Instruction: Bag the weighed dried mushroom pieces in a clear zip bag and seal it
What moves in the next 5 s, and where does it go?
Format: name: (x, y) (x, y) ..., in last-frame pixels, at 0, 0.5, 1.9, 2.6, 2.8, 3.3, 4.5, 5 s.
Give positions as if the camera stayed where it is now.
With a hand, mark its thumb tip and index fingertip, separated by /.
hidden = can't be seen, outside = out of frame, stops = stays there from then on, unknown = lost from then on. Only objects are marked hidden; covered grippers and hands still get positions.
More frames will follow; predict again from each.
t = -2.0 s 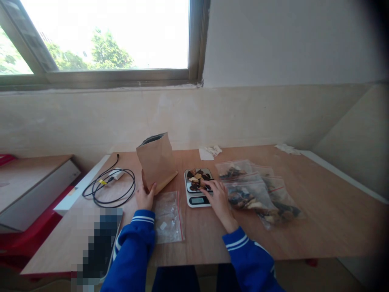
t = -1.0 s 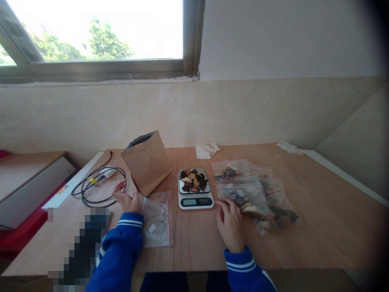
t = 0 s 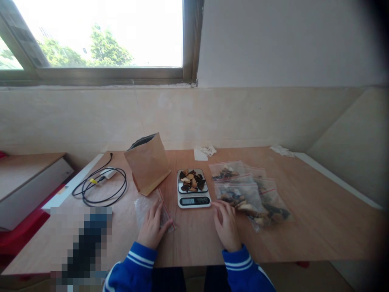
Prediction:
clear zip bag with red seal: (152, 212) (163, 215) (177, 183) (167, 191) (166, 191) (168, 193) (165, 193) (164, 193)
dried mushroom pieces: (192, 181) (192, 181) (192, 181) (190, 178) (190, 179) (186, 178) (183, 178) (182, 178)
left hand: (169, 218)/(166, 204) (165, 224)/(169, 213) (162, 185)/(159, 177) (155, 185)/(157, 178) (153, 185)/(156, 178) (156, 188)/(157, 177) (150, 190)/(154, 180) (151, 189)/(156, 179)
right hand: (216, 210)/(211, 205) (175, 216)/(174, 210) (210, 206)/(207, 198) (194, 188)/(194, 185) (197, 188)/(195, 186) (195, 181)/(193, 179) (177, 185)/(177, 171) (180, 176)/(179, 176)

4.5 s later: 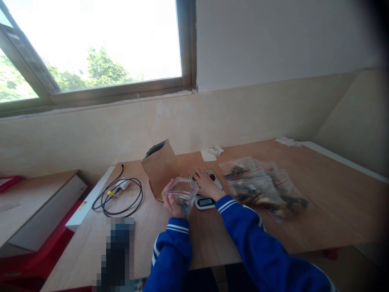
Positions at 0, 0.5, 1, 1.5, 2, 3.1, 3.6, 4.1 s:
clear zip bag with red seal: (184, 196) (183, 196) (184, 197) (182, 199) (182, 197) (182, 199) (183, 201) (194, 200)
dried mushroom pieces: (197, 180) (196, 180) (192, 170) (183, 199) (183, 200) (183, 200) (183, 201) (195, 200)
left hand: (169, 195)/(171, 184) (170, 194)/(173, 183) (172, 193)/(174, 184) (171, 194)/(172, 184) (170, 193)/(173, 184) (171, 193)/(173, 184) (172, 194)/(174, 184) (185, 206)/(184, 191)
right hand: (192, 188)/(190, 174) (194, 178)/(193, 179) (193, 160)/(186, 164) (182, 178)/(177, 176) (203, 179)/(201, 172) (188, 186)/(180, 180) (185, 183)/(178, 183) (194, 207)/(203, 191)

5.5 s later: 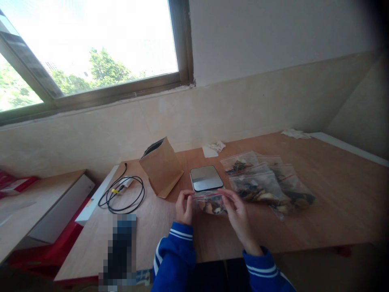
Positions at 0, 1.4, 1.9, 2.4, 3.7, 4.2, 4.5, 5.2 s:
clear zip bag with red seal: (209, 204) (216, 205) (210, 211) (208, 213) (218, 213) (218, 213) (218, 212) (217, 209)
dried mushroom pieces: (211, 208) (218, 208) (210, 214) (208, 215) (219, 219) (219, 218) (220, 216) (218, 214)
left hand: (190, 196)/(193, 194) (202, 205)/(197, 197) (201, 208)/(198, 204) (202, 210)/(200, 209) (195, 209)/(195, 206) (194, 207)/(194, 206) (193, 206)/(194, 205) (193, 203)/(193, 203)
right hand: (223, 197)/(219, 191) (234, 197)/(232, 194) (220, 202)/(217, 193) (212, 206)/(211, 206) (234, 201)/(234, 205) (238, 204)/(237, 203) (242, 199)/(237, 198) (240, 197)/(236, 197)

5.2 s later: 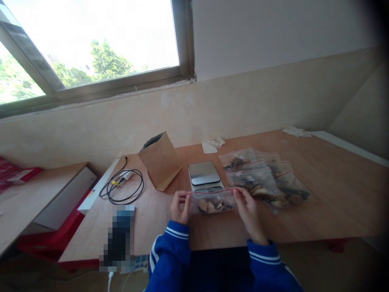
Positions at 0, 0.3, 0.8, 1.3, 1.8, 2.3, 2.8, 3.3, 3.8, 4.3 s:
right hand: (235, 191)/(231, 191) (228, 195)/(225, 186) (227, 195)/(224, 192) (229, 194)/(227, 191) (227, 194)/(225, 192) (221, 196)/(219, 193) (222, 198)/(221, 196) (219, 198)/(218, 196) (214, 201)/(211, 197) (215, 200)/(214, 197)

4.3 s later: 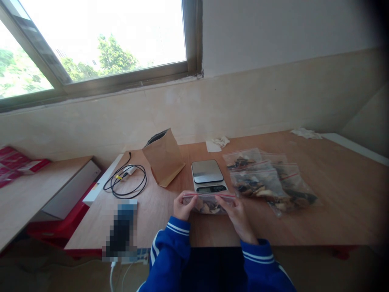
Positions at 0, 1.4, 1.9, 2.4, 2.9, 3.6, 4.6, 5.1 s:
clear zip bag with red seal: (208, 204) (209, 204) (206, 204) (205, 204) (205, 205) (204, 204) (248, 188) (248, 185)
dried mushroom pieces: (209, 208) (210, 207) (207, 207) (206, 207) (206, 208) (204, 209) (246, 198) (246, 192)
left hand: (197, 196)/(196, 195) (205, 202)/(203, 199) (203, 201)/(203, 200) (203, 200)/(201, 197) (200, 199)/(197, 202) (179, 188)/(195, 191) (180, 186)/(192, 192) (171, 189)/(164, 185)
right hand: (217, 198)/(216, 195) (214, 201)/(212, 198) (209, 201)/(208, 200) (207, 199)/(207, 200) (218, 195)/(206, 197) (226, 193)/(214, 198) (256, 189)/(261, 177) (258, 183)/(262, 170)

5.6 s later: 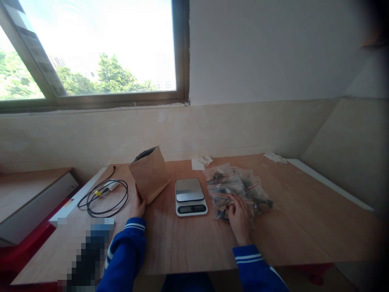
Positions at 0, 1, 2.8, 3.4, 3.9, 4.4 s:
clear zip bag with red seal: (225, 203) (225, 207) (171, 220) (163, 195) (166, 200) (168, 200)
dried mushroom pieces: (223, 212) (224, 214) (172, 222) (163, 197) (166, 202) (169, 212)
left hand: (149, 194)/(140, 184) (147, 219)/(143, 211) (166, 215)/(175, 215) (158, 198)/(165, 193) (162, 201)/(169, 198) (162, 200)/(168, 196)
right hand: (234, 206)/(229, 195) (233, 204)/(234, 204) (185, 218)/(184, 228) (193, 215)/(189, 225) (189, 212)/(181, 212) (159, 202)/(157, 202)

